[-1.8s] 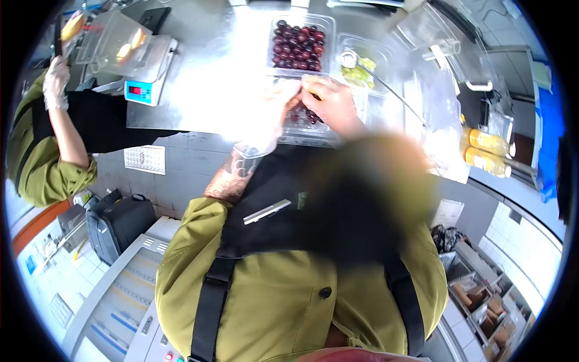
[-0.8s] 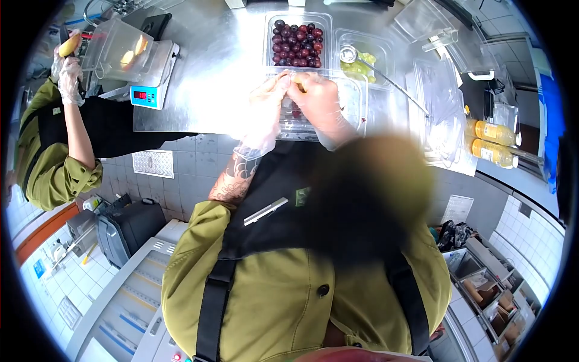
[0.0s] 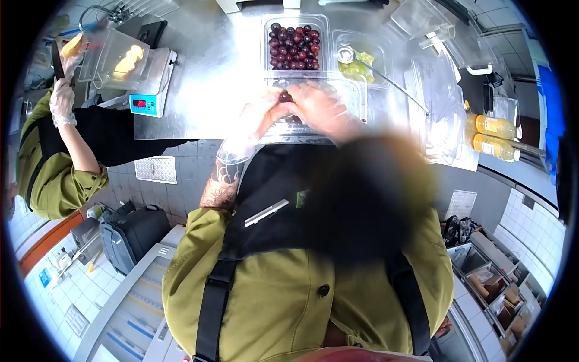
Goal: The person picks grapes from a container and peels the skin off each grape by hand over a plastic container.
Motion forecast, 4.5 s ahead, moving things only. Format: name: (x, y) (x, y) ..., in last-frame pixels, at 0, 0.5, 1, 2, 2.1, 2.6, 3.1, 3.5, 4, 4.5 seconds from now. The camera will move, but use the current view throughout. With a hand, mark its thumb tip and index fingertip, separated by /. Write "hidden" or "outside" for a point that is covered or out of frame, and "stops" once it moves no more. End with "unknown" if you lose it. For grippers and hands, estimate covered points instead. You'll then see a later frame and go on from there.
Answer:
dark red grape: (285, 97) (288, 101) (282, 90) (295, 95) (295, 92) stops
left hand: (275, 91)/(286, 89) (280, 106)/(290, 96) (271, 90)/(282, 84) (282, 89)/(300, 86) (286, 91)/(302, 86) (288, 99)/(289, 87) (296, 102)/(298, 93) (294, 99)/(299, 94) (292, 98)/(295, 90) (292, 89)/(298, 86)
right hand: (284, 106)/(293, 94) (294, 109)/(297, 100) (308, 100)/(298, 85) (290, 99)/(289, 85) (292, 97)/(290, 85) (296, 95)/(300, 82) (303, 101)/(304, 86) (304, 101)/(304, 92) (302, 99)/(299, 90) (305, 94)/(304, 84)

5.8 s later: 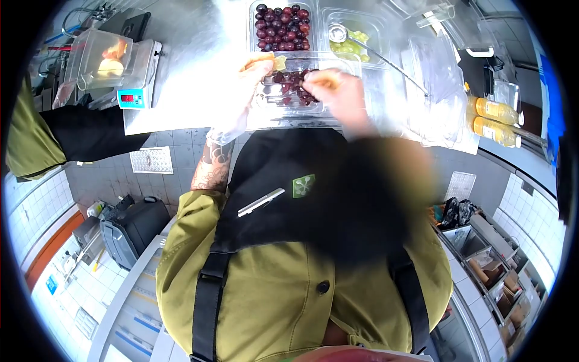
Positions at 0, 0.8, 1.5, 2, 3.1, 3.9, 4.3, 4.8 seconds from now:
dark red grape: hidden hidden (292, 72) (293, 72) (292, 86) (282, 76) (288, 70) (277, 67)
left hand: (270, 65)/(273, 58) (298, 17)/(305, 8) (282, 81)/(284, 70) (300, 80)/(297, 67) (286, 96)/(292, 81) (270, 74)/(285, 70) (283, 74)/(289, 63) (267, 69)/(278, 60)
right hand: (311, 85)/(308, 78) (343, 86)/(339, 78) (290, 83)/(289, 75) (311, 67)/(307, 64) (295, 98)/(303, 90) (300, 88)/(293, 76) (297, 71)/(296, 64) (300, 87)/(300, 66)

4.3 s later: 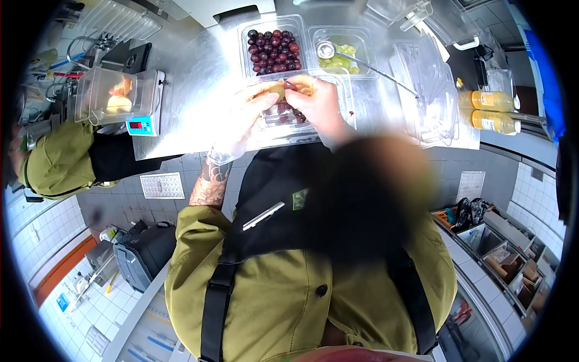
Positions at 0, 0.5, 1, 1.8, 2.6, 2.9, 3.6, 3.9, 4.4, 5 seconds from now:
dark red grape: (279, 91) (269, 89) (278, 96) (282, 94) (285, 91) (285, 95) (286, 95) (286, 96) (289, 102) hidden
left hand: (274, 95)/(280, 84) (260, 92)/(269, 83) (273, 97)/(278, 91) (282, 103)/(280, 92) (282, 97)/(280, 90) (277, 97)/(276, 89) (280, 103)/(282, 93) (283, 102)/(285, 90) (266, 97)/(275, 91) (266, 110)/(262, 102)
right hand: (287, 91)/(286, 85) (292, 105)/(291, 86) (277, 102)/(276, 88) (292, 89)/(280, 88) (290, 92)/(288, 86) (294, 90)/(286, 85) (292, 99)/(290, 91) (291, 99)/(291, 91) (301, 100)/(295, 96) (292, 41)/(282, 36)

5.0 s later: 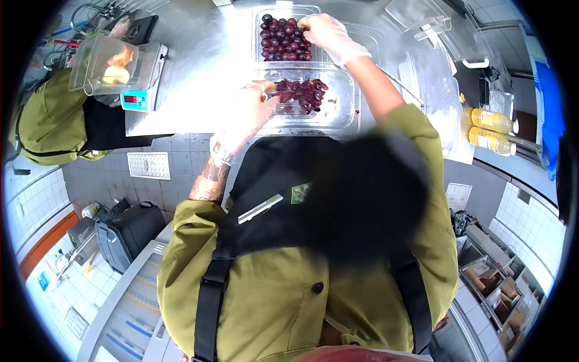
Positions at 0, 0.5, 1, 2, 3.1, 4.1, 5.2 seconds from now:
dark red grape: hidden (282, 32) (292, 75) (273, 79) (277, 88) (270, 97) (268, 89)
left hand: (274, 97)/(271, 89) (255, 76)/(265, 74) (286, 75)/(289, 71) (264, 83)/(272, 71) (268, 90)/(276, 81) (268, 105)/(272, 88) (264, 94)/(265, 87)
right hand: (309, 32)/(299, 25) (283, 41)/(276, 27) (297, 81)/(295, 71) (273, 96)/(283, 71) (283, 99)/(288, 94) (286, 87)/(282, 81) (268, 96)/(268, 81)

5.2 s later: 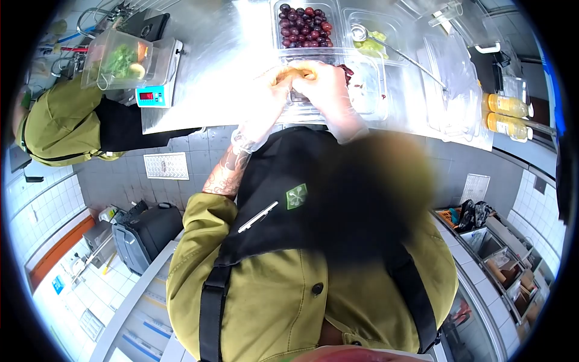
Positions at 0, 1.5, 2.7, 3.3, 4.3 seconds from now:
dark red grape: (295, 73) (305, 66) hidden hidden hidden
dark red grape: hidden hidden hidden (293, 15) (292, 56)
left hand: (291, 78)/(292, 71) (288, 75)/(294, 67) (295, 85)/(293, 77) (276, 62)/(286, 63) (282, 59)/(291, 56)
right hand: (296, 80)/(295, 65) (327, 65)/(323, 55) (294, 23)/(290, 12) (290, 22)/(291, 11) (295, 63)/(293, 53)

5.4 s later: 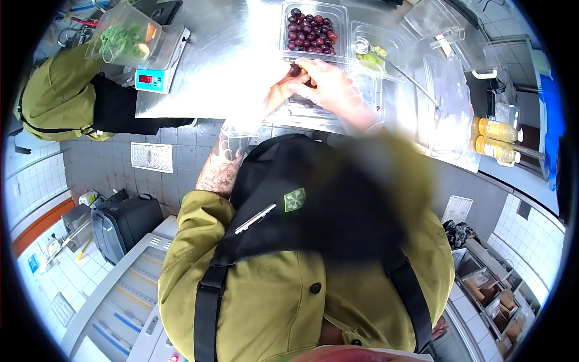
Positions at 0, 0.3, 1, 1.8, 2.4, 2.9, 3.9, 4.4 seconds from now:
dark red grape: (295, 70) (301, 78) (297, 74) (299, 68) (304, 80) (304, 78) hidden hidden
dark red grape: hidden hidden hidden hidden hidden hidden (305, 28) (295, 60)
left hand: (283, 68)/(295, 64) (294, 78)/(299, 77) (283, 73)/(293, 66) (293, 73)/(295, 66) (295, 81)/(307, 86) (298, 79)/(304, 78) (285, 82)/(293, 73) (287, 58)/(293, 59)
right hand: (293, 85)/(300, 67) (302, 89)/(310, 80) (315, 76)/(308, 68) (300, 77)/(302, 64) (309, 76)/(302, 72) (312, 76)/(306, 73) (313, 33)/(303, 20) (301, 68)/(294, 51)

